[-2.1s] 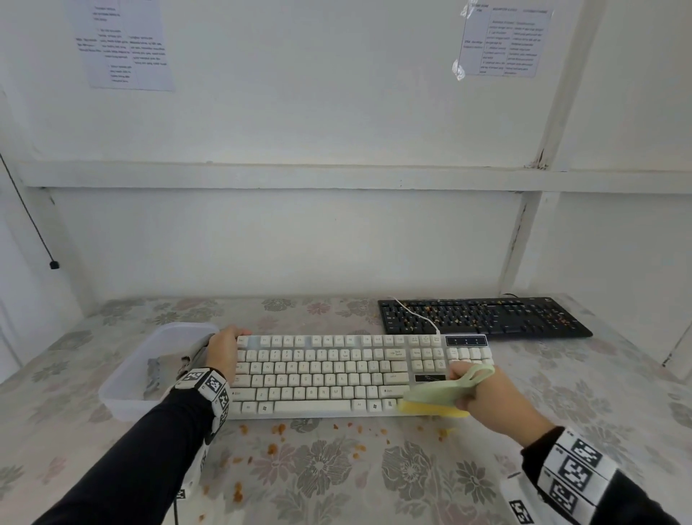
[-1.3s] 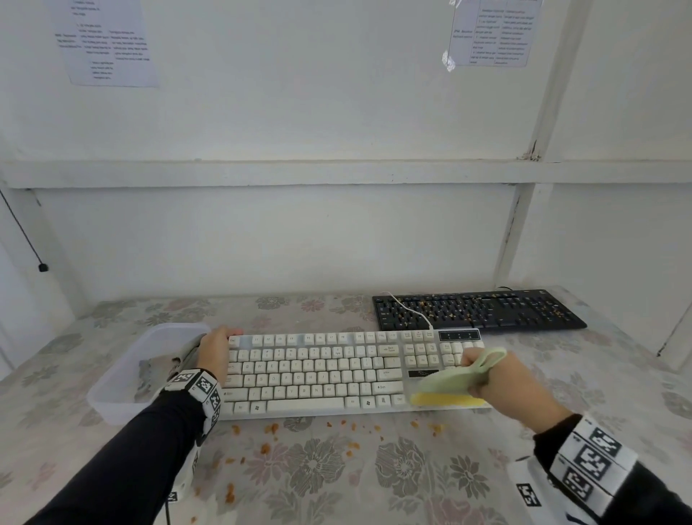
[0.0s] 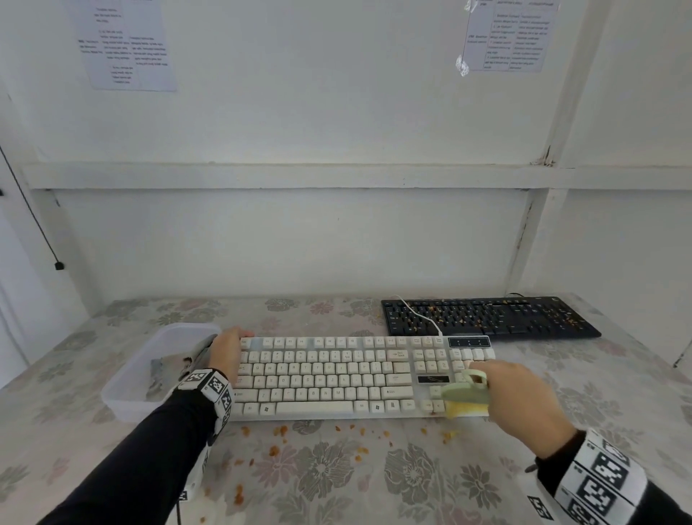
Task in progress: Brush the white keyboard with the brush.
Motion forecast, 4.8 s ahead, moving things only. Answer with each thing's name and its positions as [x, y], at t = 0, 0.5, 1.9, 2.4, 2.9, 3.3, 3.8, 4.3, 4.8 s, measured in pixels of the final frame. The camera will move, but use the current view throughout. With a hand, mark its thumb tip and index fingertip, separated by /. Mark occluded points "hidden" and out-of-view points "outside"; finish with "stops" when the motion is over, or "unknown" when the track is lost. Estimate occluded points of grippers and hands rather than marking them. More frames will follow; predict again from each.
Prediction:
green brush with yellow bristles: [465, 397] [465, 379] [460, 359] [451, 383] [455, 379] [459, 395] [466, 400] [454, 400] [443, 396]
left hand: [244, 333]/[256, 337] [245, 335]/[256, 336] [244, 332]/[258, 339] [245, 333]/[258, 338] [245, 333]/[257, 338] [252, 337]/[260, 343] [263, 348]/[263, 353] [252, 355]/[256, 353] [246, 357]/[256, 359]
right hand: [496, 381]/[469, 380] [491, 376]/[475, 374] [470, 371]/[471, 378] [460, 387]/[469, 394] [467, 388]/[467, 387] [477, 390]/[475, 384] [503, 389]/[489, 396] [492, 384]/[473, 388] [471, 385]/[455, 380]

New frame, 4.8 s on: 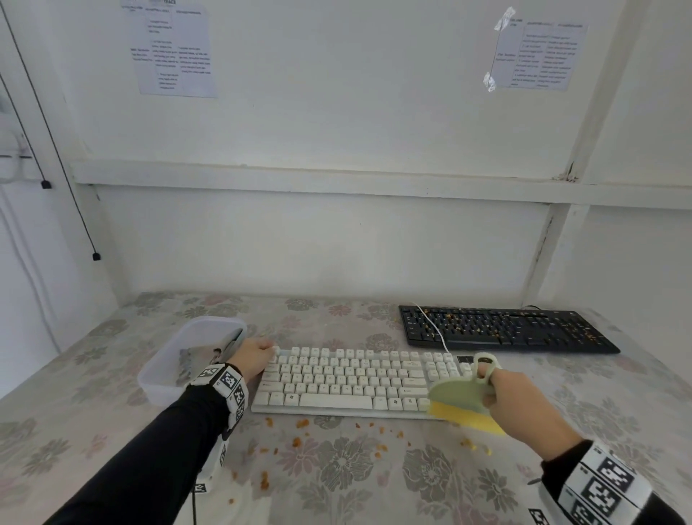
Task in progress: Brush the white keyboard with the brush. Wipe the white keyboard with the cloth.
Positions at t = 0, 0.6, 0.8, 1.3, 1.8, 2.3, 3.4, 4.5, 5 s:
green brush with yellow bristles: [463, 399] [395, 365] [317, 342] [191, 318] [160, 349] [172, 346] [189, 362] stops
grey cloth: [199, 360] [199, 360] [199, 360] [199, 360] [199, 360] [199, 360] [214, 339] [291, 340] [337, 344]
left hand: [269, 352]/[278, 355] [267, 342]/[271, 343] [209, 311]/[218, 300] [127, 387]/[155, 348] [155, 403]/[183, 360] [161, 401]/[182, 362] [148, 402]/[177, 363] [260, 289]/[269, 314] [294, 319]/[294, 324]
right hand: [492, 390]/[476, 385] [397, 347]/[396, 344] [322, 322]/[325, 325] [184, 306]/[198, 298] [139, 334]/[150, 348] [160, 324]/[174, 331] [218, 293]/[223, 298] [285, 301]/[286, 296] [375, 293]/[373, 290]

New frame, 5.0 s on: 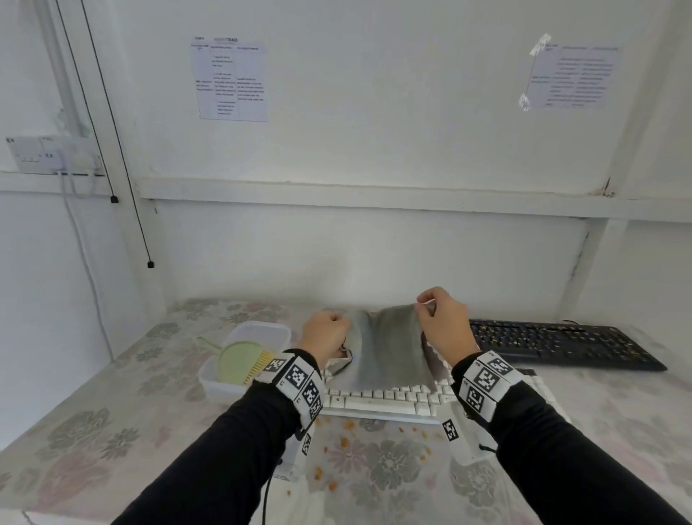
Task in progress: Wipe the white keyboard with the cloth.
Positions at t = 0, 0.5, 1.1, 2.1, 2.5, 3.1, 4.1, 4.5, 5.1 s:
grey cloth: [384, 349] [408, 348] [393, 330] [376, 329] [389, 345] [384, 360] [330, 344] [359, 335] [324, 339]
left hand: [343, 324]/[345, 328] [372, 323]/[384, 305] [370, 321]/[375, 305] [366, 339]/[378, 321] [326, 332]/[324, 341] [314, 344]/[317, 351] [316, 337]/[329, 338] [316, 335]/[330, 340] [311, 339]/[324, 338]
right hand: [421, 301]/[418, 299] [414, 316]/[406, 295] [414, 326]/[411, 286] [371, 351]/[371, 326] [377, 349]/[380, 333] [378, 373]/[380, 359] [339, 346]/[334, 344] [367, 340]/[367, 336] [337, 337]/[331, 337]

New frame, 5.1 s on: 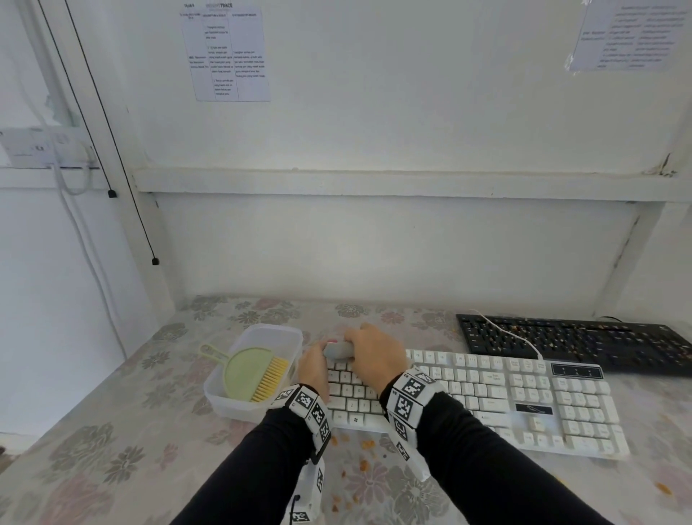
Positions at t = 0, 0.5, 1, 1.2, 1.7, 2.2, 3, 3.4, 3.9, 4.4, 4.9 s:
white keyboard: [467, 398] [471, 398] [470, 400] [472, 401] [474, 401] [473, 401] [466, 397] [475, 400] [480, 403] stops
grey cloth: [338, 350] [399, 351] [450, 356] [463, 356] [472, 359] [545, 358] [536, 361] [605, 363] [582, 398] [578, 389] [574, 421]
right hand: [354, 348]/[346, 347] [413, 355]/[401, 348] [470, 361]/[460, 356] [481, 361]/[474, 350] [490, 363]/[474, 357] [563, 370]/[549, 354] [554, 371]/[536, 363] [618, 379]/[615, 368] [580, 412]/[595, 409] [580, 401]/[591, 398] [567, 412]/[571, 411]

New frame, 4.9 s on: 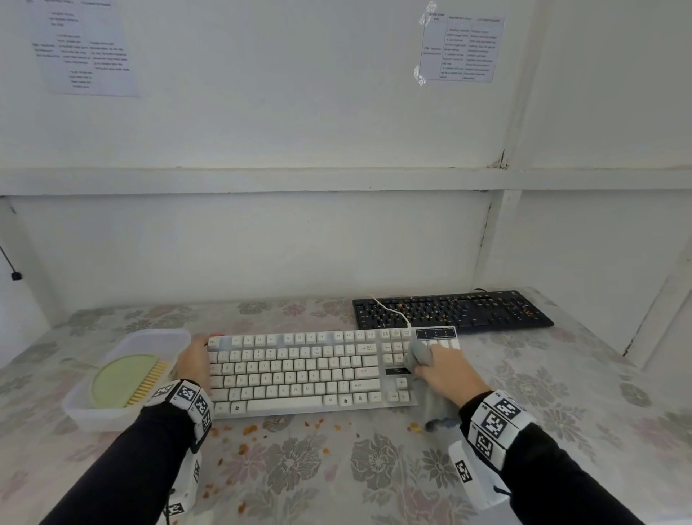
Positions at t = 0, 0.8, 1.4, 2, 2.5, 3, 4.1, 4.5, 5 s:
grey cloth: [424, 373] [433, 405] [431, 404] [418, 380] [438, 411] [446, 415] [437, 350] [437, 341] [443, 369]
right hand: [418, 367]/[422, 365] [426, 383]/[432, 370] [425, 384]/[429, 374] [427, 379]/[419, 375] [424, 389]/[429, 389] [433, 390]/[436, 390] [439, 358]/[445, 347] [427, 342]/[445, 342] [440, 367]/[446, 375]

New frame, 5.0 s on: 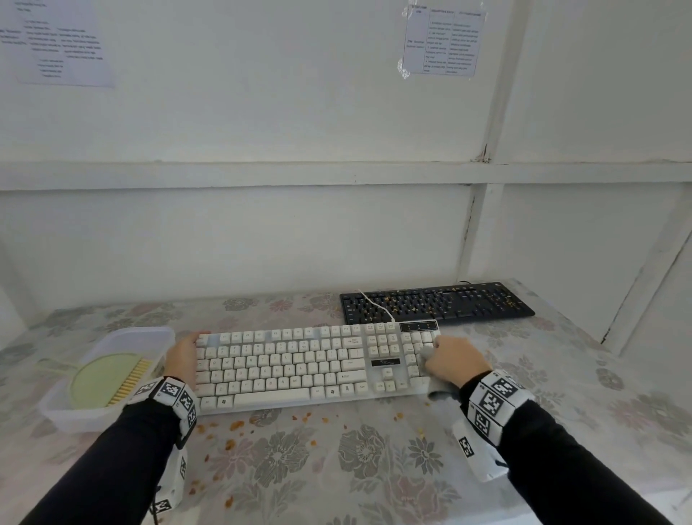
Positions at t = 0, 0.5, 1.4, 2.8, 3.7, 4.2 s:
grey cloth: [428, 359] [433, 377] [455, 385] [451, 388] [452, 391] [457, 367]
right hand: [426, 357]/[431, 365] [433, 379]/[436, 374] [452, 373]/[458, 375] [454, 391]/[456, 384] [464, 394]/[468, 390] [459, 361]/[462, 369]

